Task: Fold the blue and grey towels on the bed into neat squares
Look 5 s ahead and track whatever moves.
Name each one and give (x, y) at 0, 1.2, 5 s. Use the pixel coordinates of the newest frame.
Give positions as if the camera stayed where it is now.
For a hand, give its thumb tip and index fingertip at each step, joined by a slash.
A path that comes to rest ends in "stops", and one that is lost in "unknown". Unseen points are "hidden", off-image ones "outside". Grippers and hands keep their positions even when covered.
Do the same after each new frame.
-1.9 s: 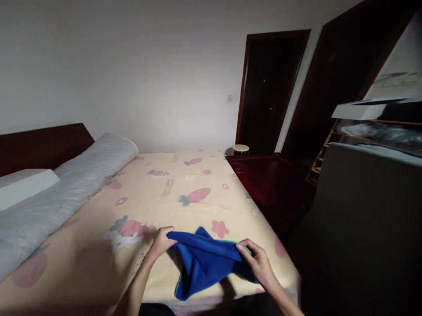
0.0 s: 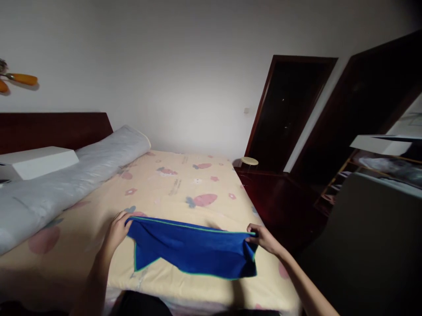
blue towel with green trim: (194, 248) (210, 249) (204, 246)
right hand: (247, 239)/(251, 236) (285, 238)/(286, 240) (274, 294)/(279, 290)

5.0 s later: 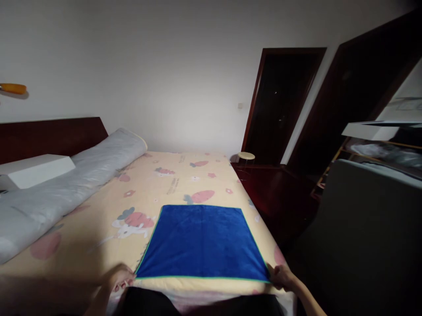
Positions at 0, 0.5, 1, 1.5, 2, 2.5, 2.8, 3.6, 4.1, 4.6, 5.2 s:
right hand: (270, 280)/(275, 276) (275, 289)/(278, 287) (275, 272)/(276, 277) (208, 257)/(204, 242) (208, 268)/(205, 251) (250, 272)/(255, 261) (239, 264)/(243, 252) (246, 253)/(250, 245) (200, 246)/(197, 235) (240, 241)/(243, 233) (207, 228)/(205, 221)

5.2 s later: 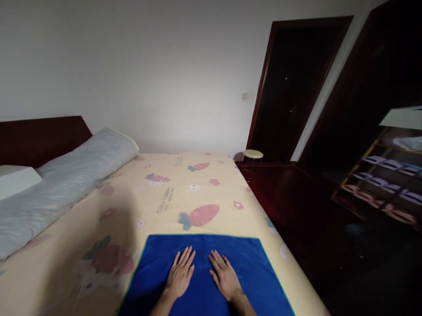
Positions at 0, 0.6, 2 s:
left hand: (191, 266)/(195, 251) (155, 246)/(153, 235) (178, 249)/(179, 236)
right hand: (210, 271)/(207, 255) (250, 251)/(252, 239) (221, 254)/(223, 240)

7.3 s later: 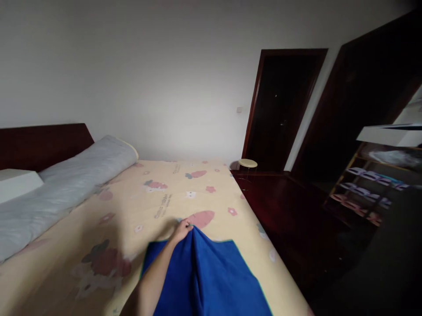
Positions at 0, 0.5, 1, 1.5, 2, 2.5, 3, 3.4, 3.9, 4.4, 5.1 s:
blue towel with green trim: (199, 276) (196, 284) outside (196, 311) outside outside (191, 288) (194, 233) (192, 306) (194, 308) (193, 312)
left hand: (194, 226)/(191, 227) (127, 244)/(128, 241) (93, 295)/(90, 284) (96, 300)/(106, 276) (100, 299)/(107, 278) (96, 299)/(98, 286) unknown

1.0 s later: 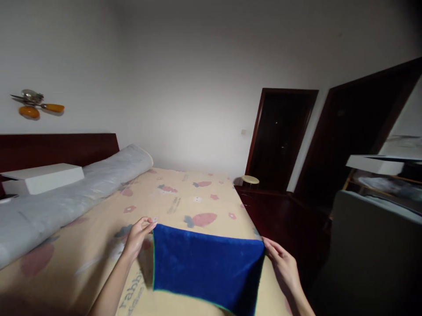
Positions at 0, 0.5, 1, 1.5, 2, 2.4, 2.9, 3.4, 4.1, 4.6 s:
blue towel with green trim: (206, 265) (205, 256) (204, 261) (204, 259) (200, 251) (204, 217) (198, 270) (199, 277) (198, 280) (198, 281)
right hand: (266, 240)/(264, 236) (260, 244)/(259, 238) (260, 244)/(260, 242) (261, 245)/(261, 245) (247, 223)/(249, 225) (250, 213)/(249, 213) (249, 306)/(245, 308) outside outside outside

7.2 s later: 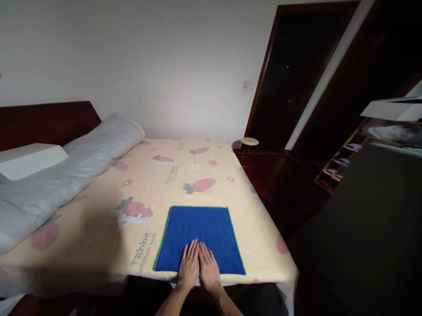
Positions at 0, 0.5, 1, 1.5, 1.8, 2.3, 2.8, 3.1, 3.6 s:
left hand: (195, 259)/(200, 244) (192, 257)/(192, 242) (171, 259)/(168, 245) (192, 250)/(197, 237) (194, 248)/(196, 235) (171, 242)/(170, 231) (190, 238)/(194, 227) (173, 232)/(174, 222) (193, 229)/(199, 219)
right hand: (202, 261)/(197, 247) (209, 262)/(207, 246) (226, 261)/(229, 248) (203, 252)/(199, 239) (199, 249)/(198, 238) (223, 245)/(227, 234) (199, 241)/(197, 230) (223, 235)/(225, 225) (195, 234)/(194, 223)

